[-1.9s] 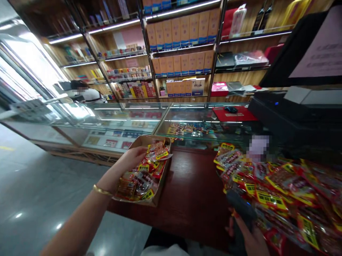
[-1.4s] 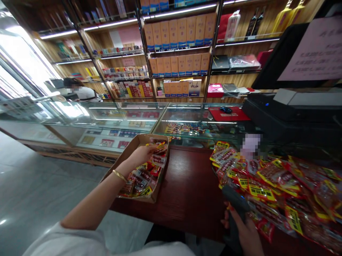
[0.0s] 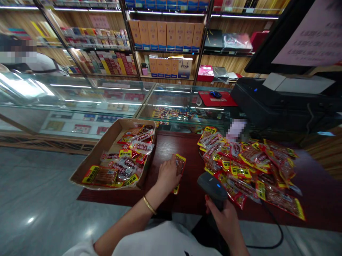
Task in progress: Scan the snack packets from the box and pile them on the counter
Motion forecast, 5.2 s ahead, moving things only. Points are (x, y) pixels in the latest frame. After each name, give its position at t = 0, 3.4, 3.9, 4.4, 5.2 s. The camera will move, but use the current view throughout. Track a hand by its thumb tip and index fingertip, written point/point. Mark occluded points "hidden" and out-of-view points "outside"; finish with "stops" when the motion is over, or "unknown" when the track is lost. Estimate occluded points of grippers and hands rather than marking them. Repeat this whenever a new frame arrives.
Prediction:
black handheld barcode scanner: (213, 188) (217, 190) (216, 189) (217, 196) (209, 200)
yellow-edged spicy strip packet: (178, 171) (313, 190) stops
yellow-topped spicy strip packet: hidden (139, 130) (178, 167) (170, 165) (175, 166)
left hand: (179, 175)/(176, 157) (136, 133)/(137, 131) (177, 162)/(179, 157) (169, 157)/(177, 162) (174, 166)/(182, 165)
right hand: (207, 197)/(208, 206) (212, 196)/(209, 196) (212, 194)/(209, 198) (210, 207)/(211, 216) (206, 211)/(205, 208)

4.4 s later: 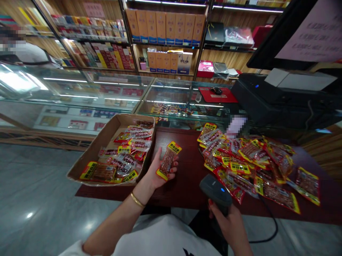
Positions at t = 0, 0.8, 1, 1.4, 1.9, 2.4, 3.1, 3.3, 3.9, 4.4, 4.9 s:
black handheld barcode scanner: (216, 191) (209, 195) (211, 188) (214, 184) (217, 189) (213, 186) (213, 187) (208, 186) (214, 198) (216, 181) (216, 181)
yellow-topped spicy strip packet: (169, 161) (174, 162) (172, 161) (211, 138) (251, 141) stops
slim clear snack packet: hidden hidden hidden hidden hidden (139, 132) (184, 152) (185, 157) (184, 158) (200, 150) (288, 148)
left hand: (169, 153)/(177, 158) (174, 162)/(181, 161) (175, 160)/(180, 158) (219, 145)/(221, 138) (218, 160)/(223, 153) (135, 138)/(140, 130) (184, 161)/(186, 153) (184, 159)/(186, 157) (183, 156)/(186, 159) (197, 153)/(198, 148) (281, 148)/(285, 146)
right hand: (209, 202)/(211, 210) (205, 205)/(205, 203) (207, 196)/(206, 203) (211, 191)/(207, 197) (210, 196)/(207, 200) (208, 196)/(206, 200) (207, 193)/(205, 199) (204, 195)/(204, 200) (213, 211)/(212, 209) (212, 186)/(209, 190) (211, 187)/(209, 189)

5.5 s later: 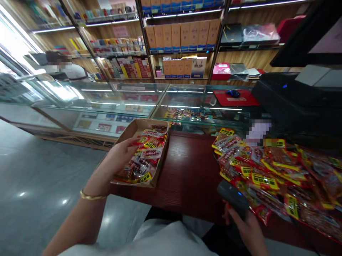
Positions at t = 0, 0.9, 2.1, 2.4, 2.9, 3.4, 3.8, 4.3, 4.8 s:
black handheld barcode scanner: (233, 197) (235, 196) (235, 202) (234, 201) (241, 209) (241, 207) (243, 208) (239, 204) (237, 190)
slim clear snack packet: hidden (207, 163) (196, 172) (199, 172) (202, 172) (204, 173) (205, 174) (208, 177) (248, 169)
left hand: (143, 148)/(144, 141) (202, 170)/(204, 166) (192, 176)/(200, 171) (195, 177)/(201, 173) (197, 177)/(205, 172) (200, 178)/(206, 173) (201, 179)/(206, 174) (204, 182)/(208, 175) (247, 176)/(245, 162)
right hand: (229, 205)/(225, 205) (229, 203)/(226, 206) (230, 211)/(229, 218) (228, 209)/(228, 215) (239, 221)/(234, 218) (239, 218)/(235, 214) (240, 220)/(237, 214) (238, 215)/(234, 210) (233, 195)/(231, 200)

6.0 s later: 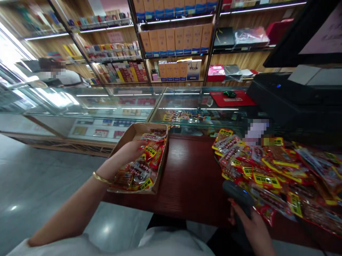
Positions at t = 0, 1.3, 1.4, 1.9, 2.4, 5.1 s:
black handheld barcode scanner: (238, 196) (240, 196) (240, 196) (237, 196) (232, 204) (241, 201)
narrow yellow-ended snack packet: (148, 148) (200, 177) (200, 178) (205, 177) (196, 182) hidden
left hand: (147, 149)/(149, 144) (189, 195)/(194, 182) (192, 191)/(194, 177) (201, 183)/(202, 174) (197, 187)/(206, 170) (167, 160)/(168, 157)
right hand: (234, 202)/(229, 203) (234, 202)/(230, 203) (235, 202)/(230, 204) (231, 204)/(230, 209) (232, 217)/(229, 213) (234, 209)/(230, 211)

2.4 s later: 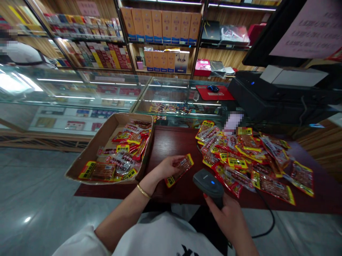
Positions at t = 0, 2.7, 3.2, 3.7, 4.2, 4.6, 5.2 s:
black handheld barcode scanner: (208, 185) (216, 182) (210, 187) (207, 187) (207, 179) (213, 175) (213, 194)
small red snack packet: hidden (145, 146) (175, 157) (171, 154) (169, 154) (233, 151) (258, 179)
left hand: (179, 174)/(188, 158) (149, 149)/(151, 146) (177, 159)/(177, 155) (173, 155)/(172, 153) (171, 155)/(173, 152) (241, 161)/(245, 156) (257, 188)/(258, 194)
right hand: (208, 195)/(206, 193) (210, 189)/(207, 192) (206, 197)/(208, 205) (204, 197)/(205, 205) (204, 188)/(205, 195) (208, 179)/(206, 183) (205, 183)/(208, 194)

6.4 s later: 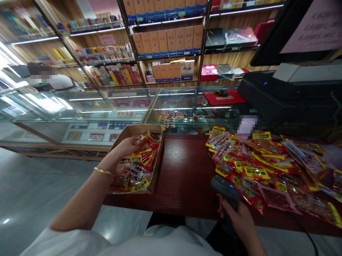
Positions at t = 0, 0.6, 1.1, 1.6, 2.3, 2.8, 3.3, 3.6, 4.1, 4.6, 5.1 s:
black handheld barcode scanner: (226, 190) (225, 192) (227, 207) (241, 217) (233, 188) (235, 198) (230, 191) stops
yellow-ended orange snack packet: (143, 141) (198, 167) (197, 170) (200, 170) (292, 172) (331, 196) hidden hidden hidden hidden hidden
left hand: (146, 147)/(144, 144) (196, 167)/(198, 162) (193, 170)/(196, 165) (194, 170)/(195, 165) (283, 176)/(293, 170) (339, 210)/outside (140, 153)/(143, 148) (142, 149)/(147, 140) (137, 153)/(138, 153) (135, 152)/(133, 151) (139, 162)/(141, 155)
right hand: (221, 197)/(218, 200) (219, 200)/(219, 205) (226, 219)/(225, 219) (237, 228)/(235, 229) (225, 190)/(226, 194) (226, 192)/(227, 199) (224, 196)/(226, 207) (224, 196)/(225, 206) stops

